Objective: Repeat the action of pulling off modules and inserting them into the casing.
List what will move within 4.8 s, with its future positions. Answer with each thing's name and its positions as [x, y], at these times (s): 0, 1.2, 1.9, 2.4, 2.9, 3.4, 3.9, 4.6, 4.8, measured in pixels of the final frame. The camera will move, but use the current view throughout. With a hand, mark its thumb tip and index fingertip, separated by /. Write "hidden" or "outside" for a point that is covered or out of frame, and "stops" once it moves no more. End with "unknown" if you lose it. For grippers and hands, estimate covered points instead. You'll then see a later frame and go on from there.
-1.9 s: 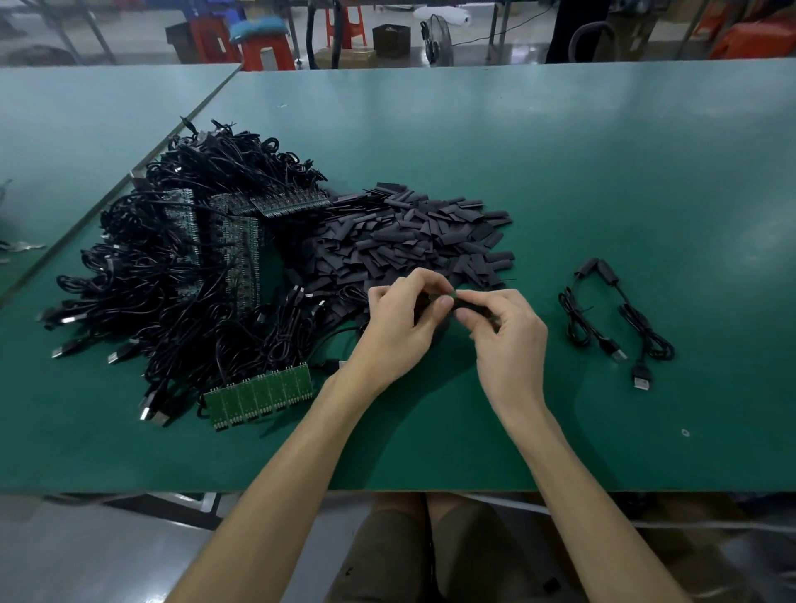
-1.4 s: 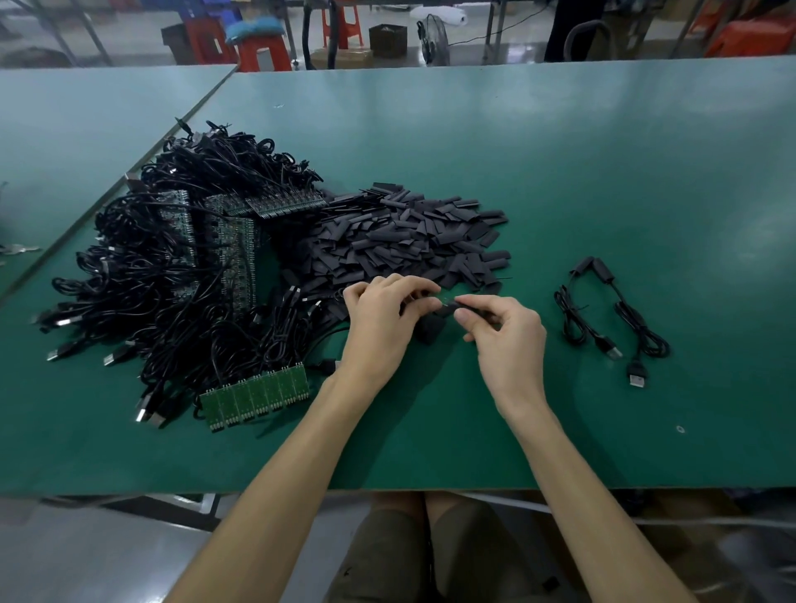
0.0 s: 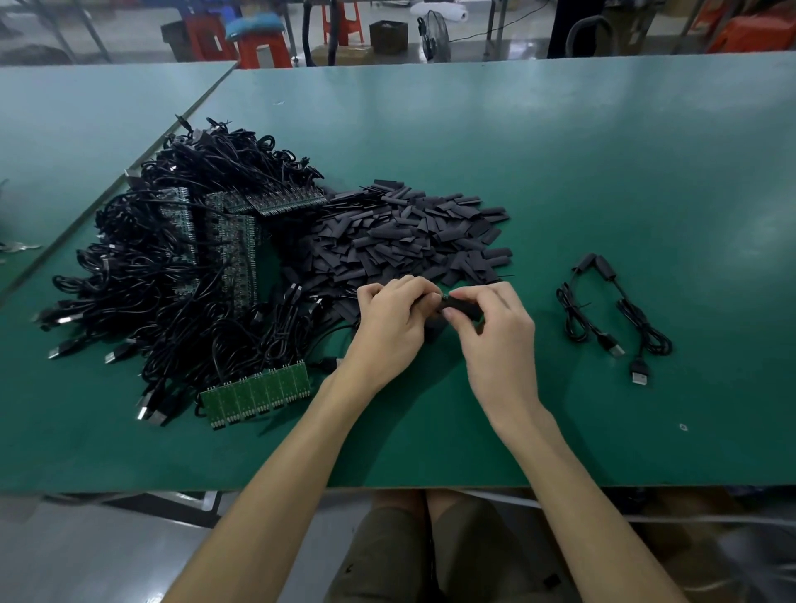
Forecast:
black USB cable with module: [430, 302] [431, 301] [414, 303] [404, 301] [407, 301] [407, 302] [408, 303] stops

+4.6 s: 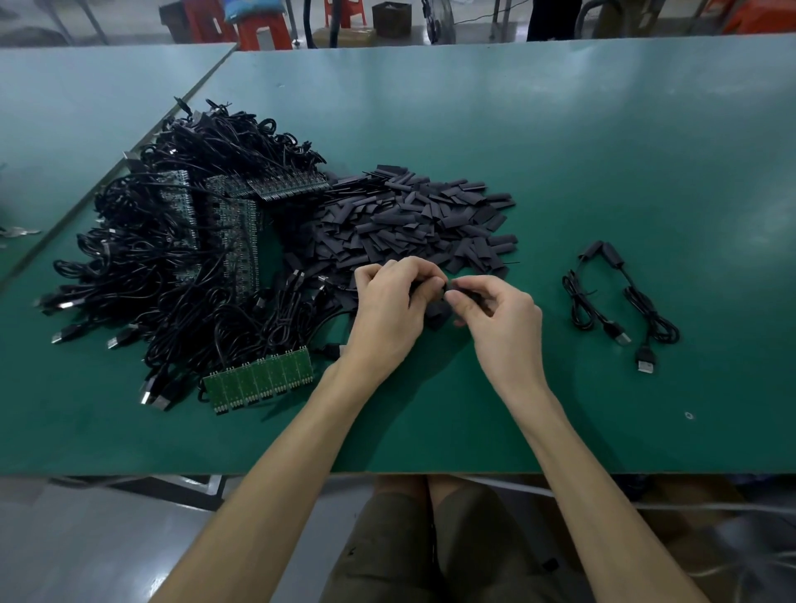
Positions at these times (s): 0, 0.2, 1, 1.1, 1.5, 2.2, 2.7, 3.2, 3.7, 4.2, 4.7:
black USB cable with module: [417, 287] [418, 288] [422, 289] [423, 289] [426, 285] [431, 294] [432, 295] [414, 290] stops
left hand: [435, 278]/[441, 280] [434, 277]/[439, 280] [438, 279]/[439, 280] [439, 277]/[442, 279] [441, 276]/[440, 280] [431, 275]/[431, 288] [424, 281]/[428, 290] [442, 276]/[445, 283] [441, 278]/[449, 274] [444, 276]/[448, 277] [444, 278]/[446, 283]
right hand: [452, 293]/[455, 282] [453, 290]/[450, 285] [454, 289]/[450, 287] [459, 284]/[450, 290] [474, 276]/[467, 278] [455, 303]/[454, 287] [452, 304]/[451, 289] [456, 288]/[449, 297] [469, 276]/[467, 289] [465, 282]/[467, 277] [462, 293]/[463, 283]

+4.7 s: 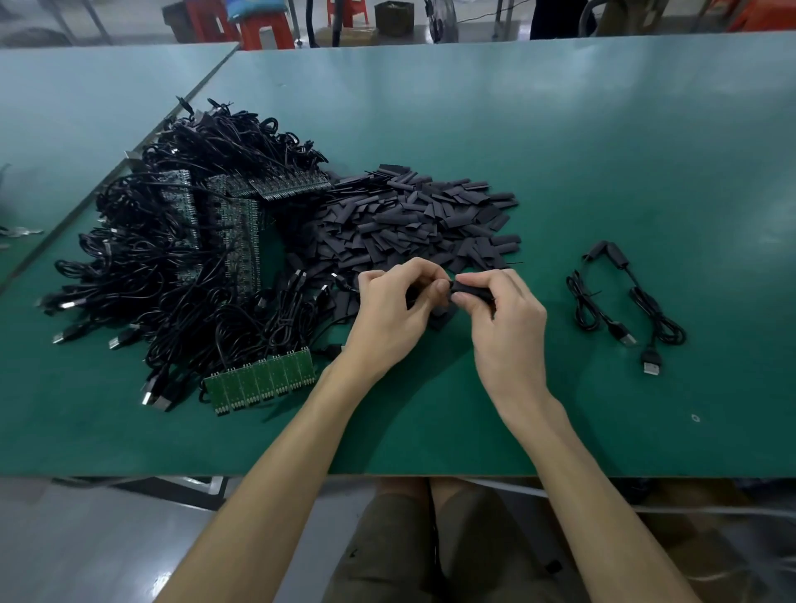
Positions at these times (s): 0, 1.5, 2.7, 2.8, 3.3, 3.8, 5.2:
black USB cable with module: [415, 293] [421, 295] [415, 292] [415, 292] [418, 290] [416, 291] [426, 278]
black sleeve casing: [471, 292] [475, 294] [472, 296] [473, 295] [478, 282] [471, 282] [493, 270]
left hand: [445, 278]/[447, 284] [447, 287]/[450, 285] [440, 284]/[448, 278] [441, 284]/[447, 277] [444, 281]/[449, 278] [450, 282]/[447, 280] [442, 287]/[433, 260]
right hand: [464, 294]/[465, 284] [464, 297]/[461, 283] [457, 297]/[456, 284] [458, 296]/[459, 282] [469, 281]/[483, 272] [490, 279]/[479, 257] [514, 276]/[504, 267]

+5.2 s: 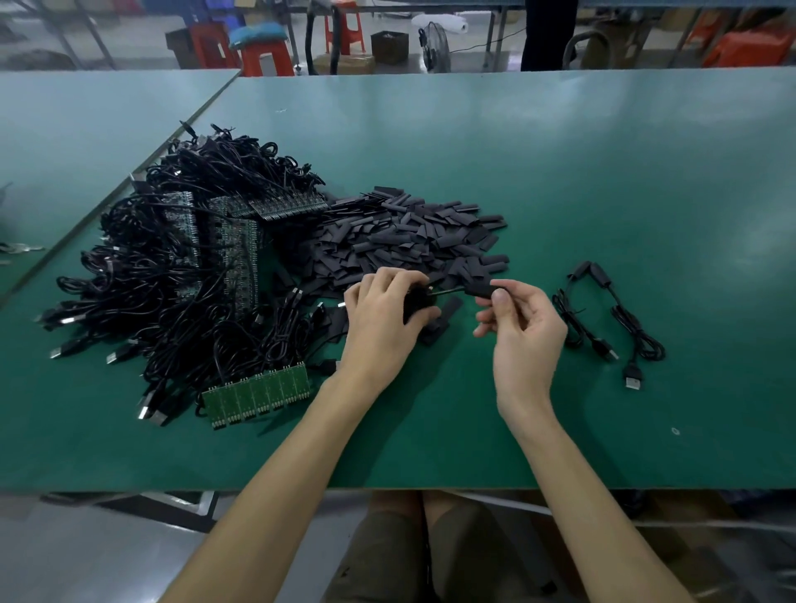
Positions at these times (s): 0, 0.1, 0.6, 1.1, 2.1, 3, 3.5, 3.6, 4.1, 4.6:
black USB cable with module: [419, 297] [424, 296] [468, 224] [561, 319] [590, 318] stops
black sleeve casing: [483, 290] [496, 287] [511, 190] [556, 265] [585, 266] stops
green circuit board panel with cables: [256, 394] [256, 394] [256, 394] [256, 394] [256, 394] [382, 357] [394, 363] [395, 363] [404, 356] [404, 358]
left hand: [435, 305]/[426, 279] [428, 301]/[426, 282] [473, 232]/[471, 266] [548, 298]/[536, 302] [480, 277]/[492, 272] [407, 334]/[395, 322] [416, 340]/[403, 332] [415, 340]/[403, 333] [402, 336]/[397, 342] [401, 330]/[391, 336]
right hand: [503, 295]/[493, 287] [513, 296]/[502, 288] [452, 310]/[442, 311] [455, 360]/[446, 331] [447, 329]/[452, 343] [417, 330]/[411, 320] [413, 343]/[419, 339] stops

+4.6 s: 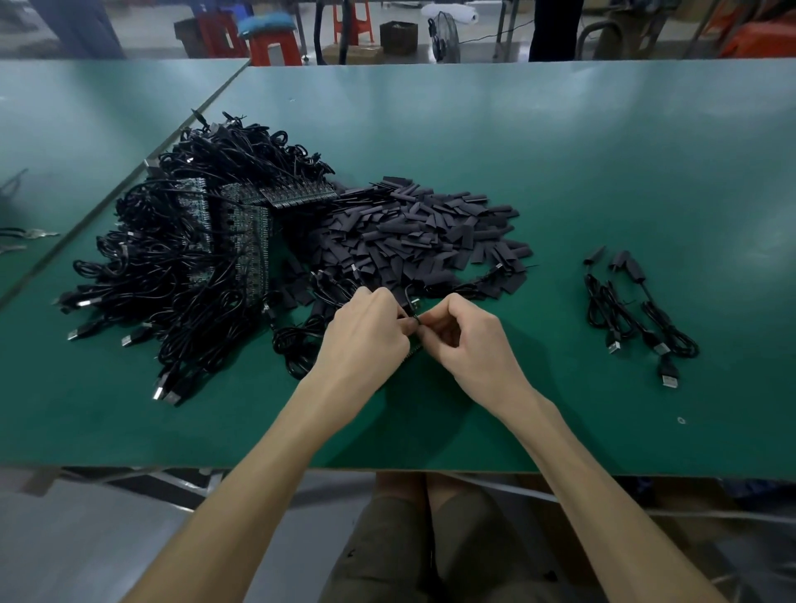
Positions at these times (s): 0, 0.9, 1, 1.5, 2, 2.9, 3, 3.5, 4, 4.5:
green circuit board panel with cables: [412, 343] hidden hidden hidden [299, 372] stops
black USB cable with module: hidden [415, 315] [409, 317] [438, 287] [478, 286] [487, 293] [469, 302] [411, 358] [412, 385] [409, 390]
black sleeve casing: hidden hidden hidden hidden hidden hidden hidden hidden [484, 307] [502, 295]
left hand: [409, 316]/[399, 322] [378, 290]/[380, 303] [408, 271]/[401, 302] [429, 274]/[433, 280] [448, 263]/[454, 263] [404, 237]/[402, 236] [397, 230]/[397, 232] [401, 259]/[425, 254] [428, 287]/[439, 290] [434, 283]/[445, 295]
right hand: [419, 332]/[425, 330] [419, 325]/[416, 318] [413, 329]/[410, 319] [428, 306]/[426, 302] [466, 282]/[463, 275] [463, 282]/[464, 277] [441, 294]/[444, 291] [448, 295]/[444, 284] [475, 308]/[479, 292] [502, 289]/[490, 282]

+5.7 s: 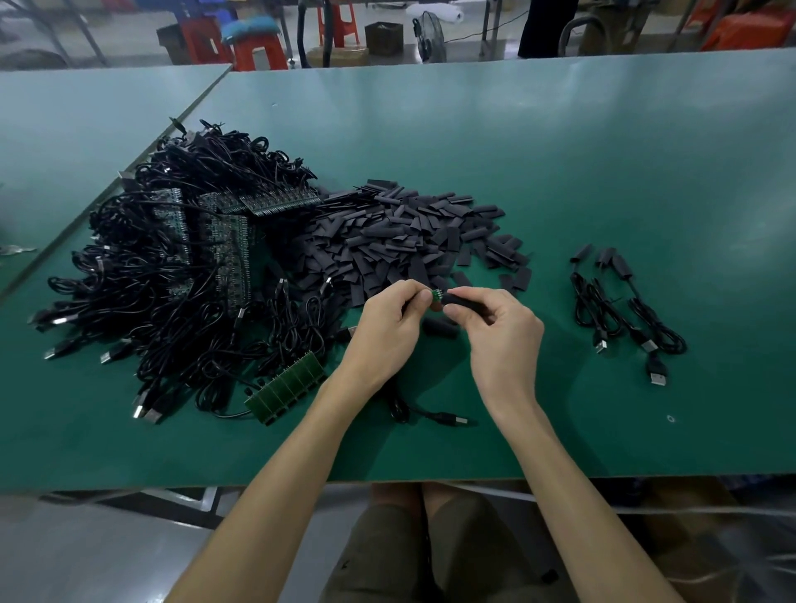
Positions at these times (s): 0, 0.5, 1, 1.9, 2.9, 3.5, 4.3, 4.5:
right hand: [450, 306]/[452, 289] [448, 309]/[450, 290] [450, 310]/[452, 289] [450, 307]/[450, 286] [445, 313]/[446, 297] [456, 301]/[456, 282] [466, 315]/[454, 296] [460, 310]/[452, 294]

